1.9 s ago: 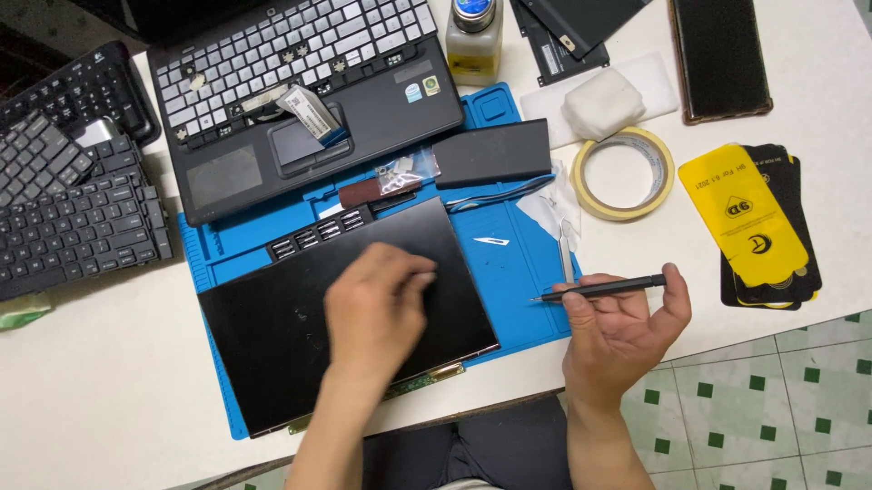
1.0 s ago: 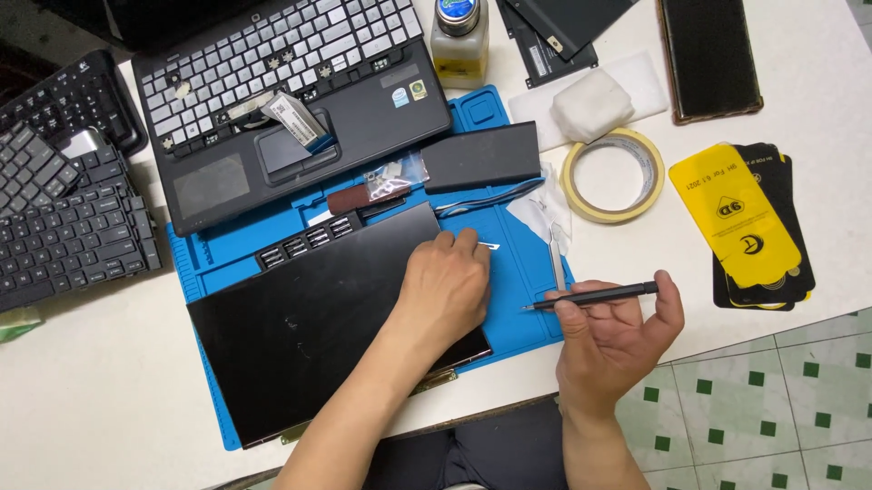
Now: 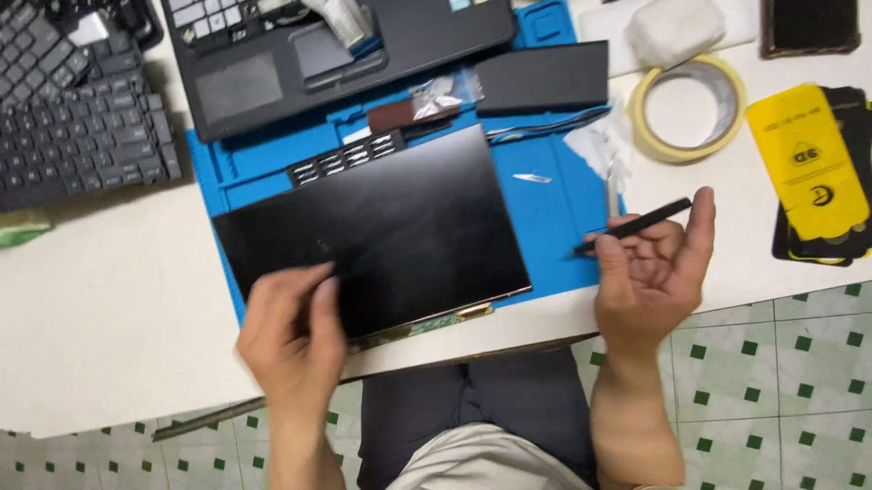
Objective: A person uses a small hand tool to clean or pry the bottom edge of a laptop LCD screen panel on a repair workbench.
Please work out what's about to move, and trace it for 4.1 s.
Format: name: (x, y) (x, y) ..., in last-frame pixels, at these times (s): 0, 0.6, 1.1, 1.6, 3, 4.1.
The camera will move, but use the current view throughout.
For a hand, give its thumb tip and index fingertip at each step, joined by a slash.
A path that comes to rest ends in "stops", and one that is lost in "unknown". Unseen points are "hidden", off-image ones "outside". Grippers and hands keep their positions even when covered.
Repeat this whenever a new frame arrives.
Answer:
black laptop LCD panel: (371, 245) (371, 245) (371, 245) (374, 250) (380, 268) (364, 267)
black pen-style screwdriver: (635, 226) (664, 237) (664, 228) stops
left hand: (323, 278)/(330, 270) (263, 401)/(231, 381) (244, 389)/(217, 352) (244, 383)/(231, 342) (277, 391)/(256, 360) (250, 380)/(230, 342)
right hand: (608, 232)/(703, 196) (655, 251)/(651, 225) (419, 415)/(419, 352) (408, 360)/(388, 351) (310, 404)/(312, 409) (449, 368)/(453, 351)

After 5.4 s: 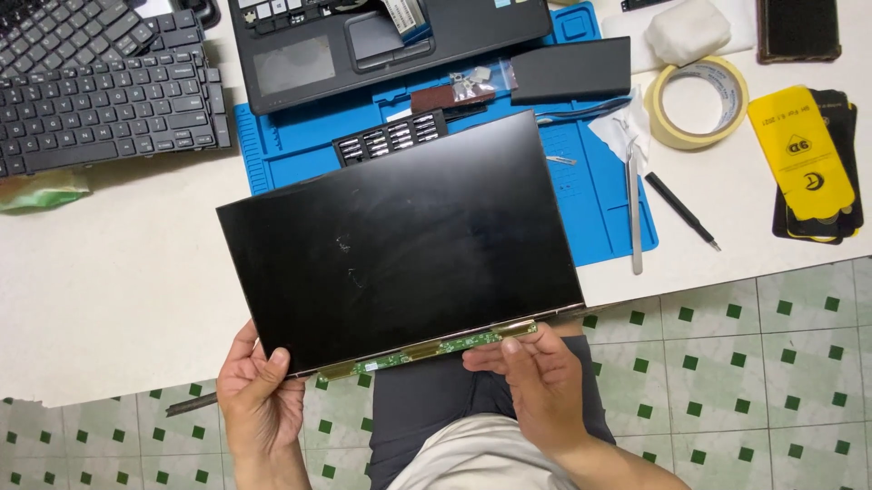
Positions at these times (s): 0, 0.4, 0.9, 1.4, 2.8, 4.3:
right hand: (508, 341)/(498, 354) (507, 347)/(496, 357) (513, 349)/(505, 340) (550, 317)/(540, 323) (547, 324)/(560, 279) (556, 317)/(566, 280)

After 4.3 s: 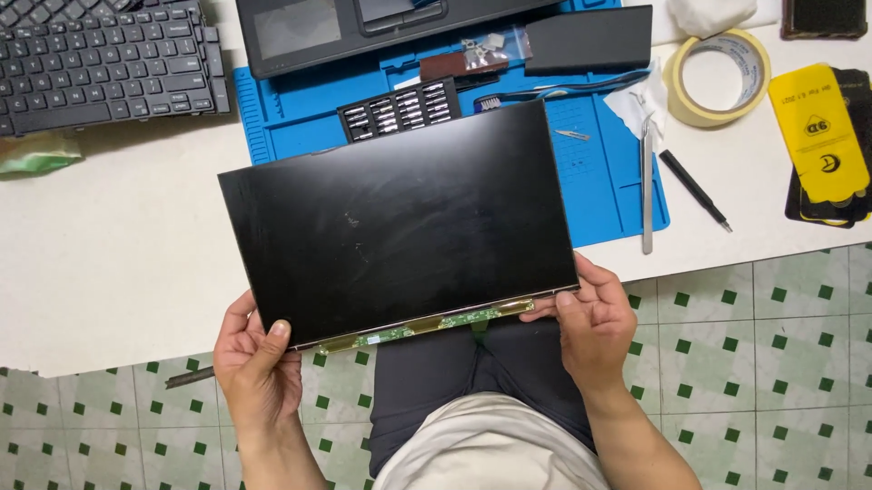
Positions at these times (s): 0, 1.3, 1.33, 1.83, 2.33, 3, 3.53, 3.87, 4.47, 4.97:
black laptop LCD panel: (401, 227) (432, 242) (433, 243) (423, 266) (428, 282) (411, 316) (479, 295) (452, 324) (467, 369) (483, 330)
silver curved tweezers: (647, 186) (647, 186) (647, 186) (647, 186) (647, 186) (647, 186) (658, 170) (758, 155) (556, 252) (551, 225)
left hand: (285, 324)/(259, 290) (279, 344)/(271, 319) (278, 344)/(270, 320) (264, 370)/(258, 341) (270, 384)/(243, 371) (304, 395)/(302, 364) (340, 317)/(359, 310) (325, 302)/(340, 305) (307, 270)/(409, 301) (358, 268)/(392, 248)
right hand: (561, 296)/(573, 259) (584, 268)/(579, 257) (583, 269)/(580, 259) (575, 287)/(575, 265) (578, 311)/(575, 293) (615, 284)/(585, 281) (669, 191)/(679, 185) (752, 183)/(738, 175) (516, 274)/(515, 284) (523, 236)/(519, 249)

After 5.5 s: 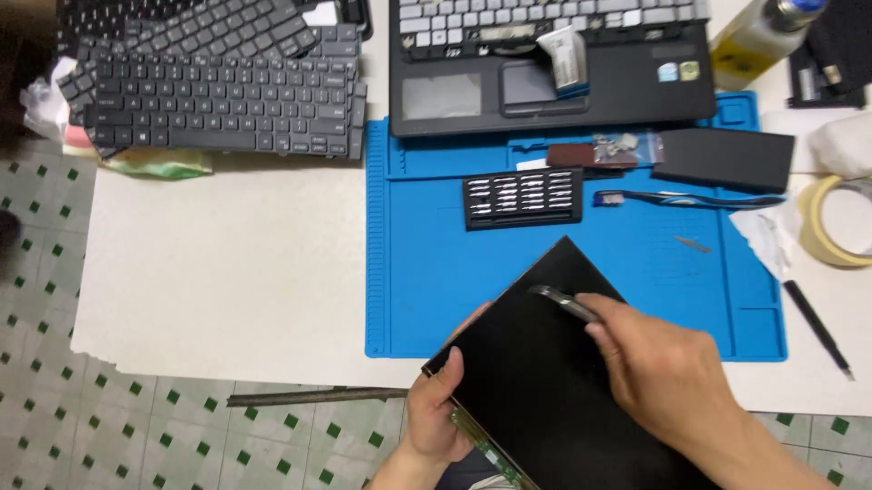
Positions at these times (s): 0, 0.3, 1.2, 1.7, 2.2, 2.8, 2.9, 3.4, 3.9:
black laptop LCD panel: (579, 406) (585, 398) (585, 391) (587, 390) (588, 390) (587, 395) stops
silver curved tweezers: (578, 309) (522, 321) (509, 310) stops
left hand: (456, 345)/(489, 306) (451, 347)/(478, 322) (449, 342)/(476, 313) (449, 345)/(475, 320) stops
right hand: (596, 331)/(585, 303) (539, 338)/(528, 309) (518, 328)/(517, 311) stops

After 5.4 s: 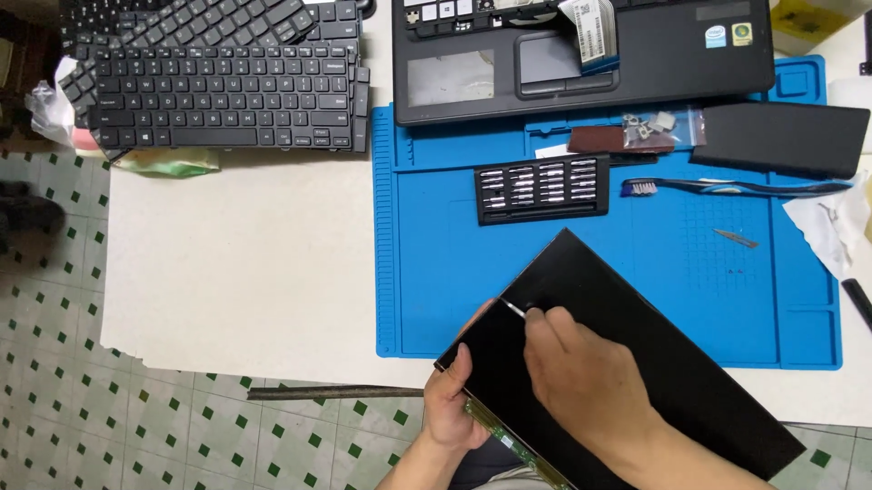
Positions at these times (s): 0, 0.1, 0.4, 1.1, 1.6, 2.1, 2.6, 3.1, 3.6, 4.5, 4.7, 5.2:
black laptop LCD panel: (613, 402) (612, 402) (611, 403) (610, 404) (609, 403) (546, 343) (526, 311) (559, 295) (570, 271) (569, 254) stops
silver curved tweezers: (522, 314) (521, 315) (520, 317) (547, 295) (547, 302) (801, 446) (616, 462) (629, 432) (644, 414) (572, 404) stops
left hand: (462, 347)/(488, 317) (460, 348)/(486, 319) (462, 346)/(490, 315) (463, 344)/(491, 309) (460, 345)/(492, 304) (354, 403)/(396, 365) (383, 462)/(405, 394) (434, 456)/(428, 369) (500, 404)/(476, 345) (487, 381)/(468, 321) stops
right hand: (528, 337)/(533, 315) (527, 335)/(533, 316) (525, 335)/(532, 317) (548, 316)/(555, 308) (560, 318)/(566, 329) (788, 452)/(799, 431) (583, 454)/(562, 441) (599, 394)/(641, 445) (614, 382)/(616, 393) (579, 412)/(564, 410) stops

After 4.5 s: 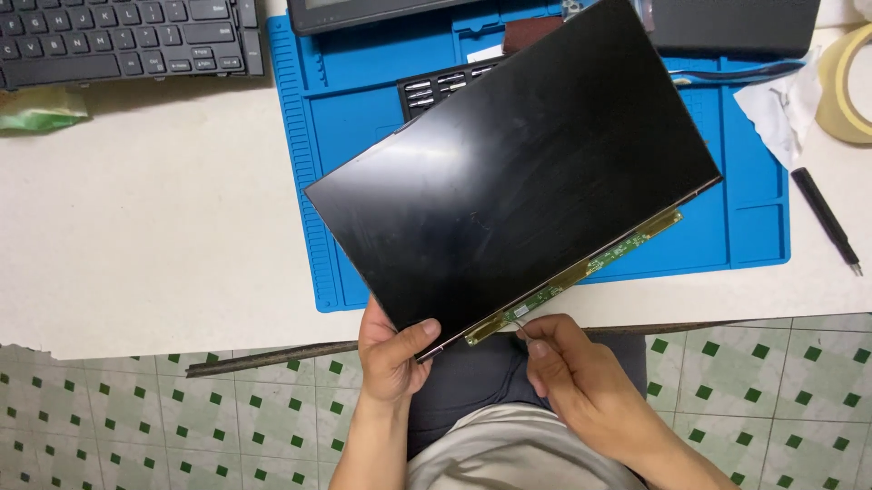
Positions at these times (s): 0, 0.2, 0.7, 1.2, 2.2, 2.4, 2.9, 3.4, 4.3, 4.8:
silver curved tweezers: (529, 336) (531, 333) (528, 331) (521, 324) (517, 321) (520, 324) (519, 323) (515, 328) (516, 324) (556, 356)
right hand: (535, 343)/(521, 343) (535, 340)/(524, 343) (535, 338)/(525, 342) (532, 340)/(522, 337) (526, 348)/(524, 329) (527, 347)/(528, 332) (522, 349)/(524, 330) (519, 347)/(523, 326) (531, 339)/(524, 329) (520, 353)/(522, 326)

